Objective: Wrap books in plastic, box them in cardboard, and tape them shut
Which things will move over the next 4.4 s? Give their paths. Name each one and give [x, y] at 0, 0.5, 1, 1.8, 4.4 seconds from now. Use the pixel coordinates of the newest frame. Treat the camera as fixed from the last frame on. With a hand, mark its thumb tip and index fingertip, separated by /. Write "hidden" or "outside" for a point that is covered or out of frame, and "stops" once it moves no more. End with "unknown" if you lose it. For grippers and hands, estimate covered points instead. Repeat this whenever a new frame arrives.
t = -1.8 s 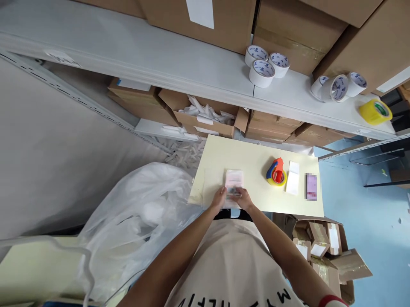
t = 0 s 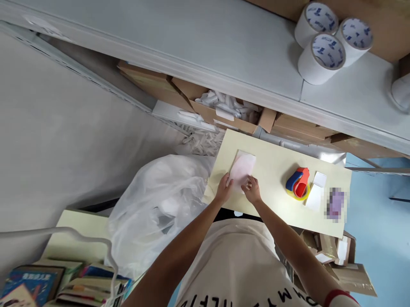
pink book wrapped in plastic: [242, 170] [233, 150] stops
left hand: [230, 177]/[228, 171] [224, 160]/[222, 154] [226, 169]/[222, 161] [198, 284]/[196, 271] outside
right hand: [241, 186]/[245, 176] [232, 165]/[238, 156] [236, 176]/[242, 164] [209, 265]/[211, 250] outside

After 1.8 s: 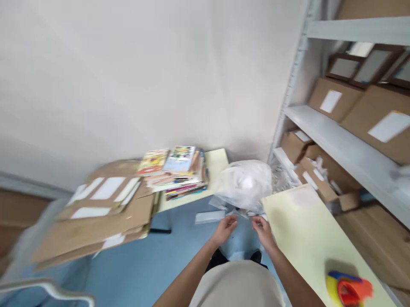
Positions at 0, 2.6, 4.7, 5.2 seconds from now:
small cardboard box with white labels: [106, 194] [20, 236] [335, 211] [344, 224]
left hand: [238, 221]/[237, 218] [45, 247]/[43, 248] [298, 203]/[293, 198] [298, 216]/[302, 206]
right hand: [251, 220]/[251, 219] [51, 256]/[80, 238] [346, 279]/[356, 278] [334, 268]/[353, 269]

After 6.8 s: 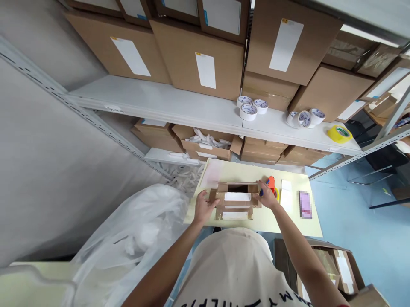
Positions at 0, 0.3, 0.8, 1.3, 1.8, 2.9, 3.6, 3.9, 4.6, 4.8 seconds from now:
small cardboard box with white labels: [236, 200] [237, 199] [233, 196] [233, 197] [238, 204] [238, 207] [238, 207] [240, 208] [236, 202] [237, 201]
blue and orange tape dispenser: [270, 186] [270, 186] [270, 186] [271, 188] [258, 188] [261, 199] [255, 200] [254, 200] [277, 198] [271, 197]
left hand: [217, 198]/[207, 190] [231, 201]/[230, 188] [234, 203]/[232, 187] [235, 206]/[234, 189] [245, 215]/[246, 196] [220, 186]/[221, 190] [221, 194]/[221, 189] [234, 204]/[227, 186] [224, 210]/[229, 186] [237, 213]/[238, 186]
right hand: [254, 196]/[255, 181] [251, 205]/[252, 189] [253, 195]/[258, 185] [262, 190]/[270, 183] [264, 180]/[266, 188] [258, 191]/[269, 201] [255, 192]/[263, 201] [256, 193]/[262, 200] [272, 193]/[278, 198] [268, 194]/[274, 199]

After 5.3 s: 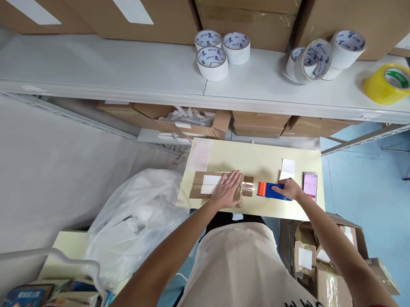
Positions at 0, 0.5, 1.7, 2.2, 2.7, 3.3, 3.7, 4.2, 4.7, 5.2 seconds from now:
small cardboard box with white labels: [218, 187] [216, 188] [217, 196] [221, 195] [222, 191] [222, 196] [225, 198] [229, 188] [234, 188] [235, 189]
blue and orange tape dispenser: [274, 191] [257, 188] [193, 268] stops
left hand: [241, 200]/[241, 176] [243, 199]/[247, 182] [189, 198]/[195, 183] [203, 192]/[206, 179] [190, 194]/[192, 198] [197, 194]/[195, 191] [207, 216]/[201, 184] [213, 204]/[205, 182] [203, 199]/[202, 184] [196, 163]/[190, 160]
right hand: [270, 186]/[278, 192] [251, 180]/[258, 183] [239, 191]/[245, 181] unknown

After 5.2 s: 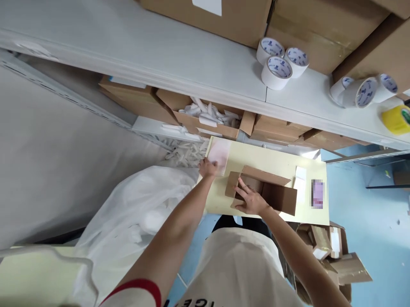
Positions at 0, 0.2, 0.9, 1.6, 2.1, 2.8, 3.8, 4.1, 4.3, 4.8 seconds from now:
pink book wrapped in plastic: [219, 155] [220, 155] [220, 166] [255, 190] [250, 191] [250, 191] hidden hidden hidden hidden
small cardboard box with white labels: [261, 193] [263, 193] [253, 191] [251, 186] [250, 190] [249, 190] [254, 189] [250, 187] [249, 187] [250, 191]
blue and orange tape dispenser: [318, 265] [318, 265] [318, 265] [318, 265] [318, 265] [318, 265] [318, 265] [313, 214] [309, 206] outside
left hand: [216, 164]/[207, 159] [217, 165]/[212, 162] [200, 170]/[203, 164] [242, 187]/[247, 182] [221, 192]/[213, 178] [223, 191]/[225, 183] [243, 198]/[248, 181] stops
right hand: [237, 209]/[232, 188] [237, 208]/[232, 189] [232, 212]/[223, 190] [279, 200]/[283, 188] [270, 200]/[273, 187] [267, 196]/[275, 181] [272, 195]/[276, 181] [278, 203]/[276, 195] [272, 198]/[273, 196] [300, 185]/[297, 195]

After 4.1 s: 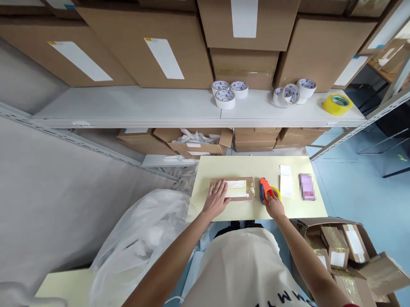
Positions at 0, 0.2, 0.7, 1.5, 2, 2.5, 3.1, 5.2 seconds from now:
small cardboard box with white labels: [233, 189] [232, 189] [234, 192] [227, 197] [227, 197] [227, 194] [224, 189] hidden
blue and orange tape dispenser: [268, 191] [268, 190] [262, 181] [236, 188] [247, 190] [248, 191] [266, 186] [272, 193]
left hand: [228, 198]/[228, 183] [229, 198]/[228, 183] [230, 199]/[230, 185] [225, 185]/[226, 186] [210, 188]/[209, 192] [225, 196]/[214, 180] [217, 202]/[220, 179] unknown
right hand: [265, 200]/[264, 194] [260, 198]/[263, 196] [265, 174]/[268, 184] [237, 181]/[251, 187] [246, 184]/[258, 191] [247, 184]/[258, 192] [261, 181]/[272, 188] [254, 203]/[257, 185]

